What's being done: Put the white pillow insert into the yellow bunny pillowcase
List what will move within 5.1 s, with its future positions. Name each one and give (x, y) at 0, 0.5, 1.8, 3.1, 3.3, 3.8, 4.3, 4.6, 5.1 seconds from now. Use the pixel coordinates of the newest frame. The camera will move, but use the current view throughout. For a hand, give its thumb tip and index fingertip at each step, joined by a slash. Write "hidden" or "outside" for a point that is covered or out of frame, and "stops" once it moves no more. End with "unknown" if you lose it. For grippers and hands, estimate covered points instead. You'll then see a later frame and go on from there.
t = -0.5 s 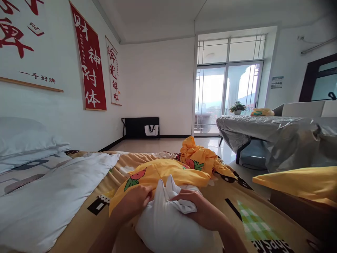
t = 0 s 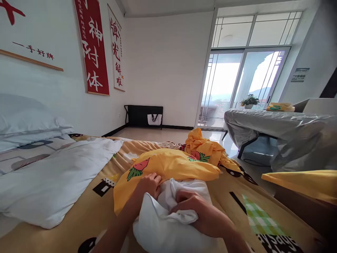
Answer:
white pillow insert: (171, 218) (173, 213) (176, 198) (181, 211) (182, 207) (184, 200) (183, 203) (190, 206) (190, 204)
yellow bunny pillowcase: (163, 169) (165, 167) (165, 160) (168, 166) (166, 169) (174, 163) (169, 165) (169, 169) (170, 168)
left hand: (158, 187)/(160, 185) (153, 179)/(157, 180) (152, 175)/(155, 169) (152, 181)/(152, 182) (164, 188)/(166, 187) (149, 180)/(152, 177) (155, 187)/(162, 186) (166, 193)/(173, 193) (170, 194)/(175, 189)
right hand: (179, 220)/(169, 219) (183, 197)/(172, 190) (189, 188)/(179, 176) (162, 212)/(157, 191) unknown

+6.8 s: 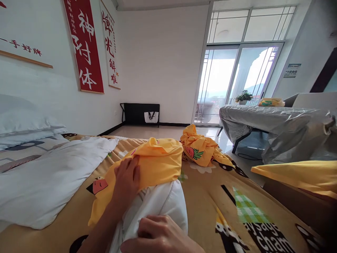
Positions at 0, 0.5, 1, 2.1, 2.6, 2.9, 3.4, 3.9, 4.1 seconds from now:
white pillow insert: (155, 213) (153, 214) (146, 207) (157, 200) (188, 173) (183, 192) (151, 204) (136, 192) (120, 225)
yellow bunny pillowcase: (145, 165) (146, 163) (142, 157) (141, 163) (113, 162) hidden (104, 185) (133, 177) (130, 182)
left hand: (139, 167)/(141, 158) (142, 180)/(151, 169) (139, 171)/(130, 178) (143, 175)/(145, 179) (188, 138)/(183, 149) unknown
right hand: outside/(122, 247) (157, 221)/(152, 207) (140, 217)/(137, 191) (156, 215)/(150, 197) (168, 164)/(161, 147) (107, 103)/(112, 54) (154, 202)/(175, 150) (130, 173)/(140, 142) (160, 184)/(159, 167)

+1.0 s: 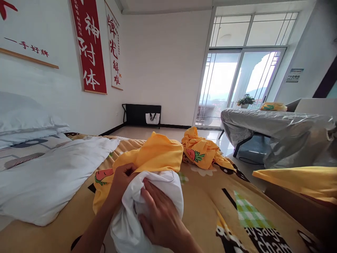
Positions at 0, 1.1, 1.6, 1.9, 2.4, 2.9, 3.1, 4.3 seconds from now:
white pillow insert: (148, 207) (158, 201) (192, 174) (190, 190) (156, 203) (139, 192) (123, 223) (143, 141)
yellow bunny pillowcase: (145, 158) (143, 164) (122, 161) hidden (111, 183) (138, 177) (134, 181) (164, 204)
left hand: (141, 172)/(133, 178) (145, 175)/(147, 179) (193, 140)/(188, 150) unknown
right hand: (142, 217)/(139, 191) (156, 216)/(151, 198) (172, 165)/(166, 148) (123, 106)/(128, 62) (158, 201)/(180, 152) (133, 173)/(144, 143) (162, 185)/(161, 168) (247, 156)/(249, 165)

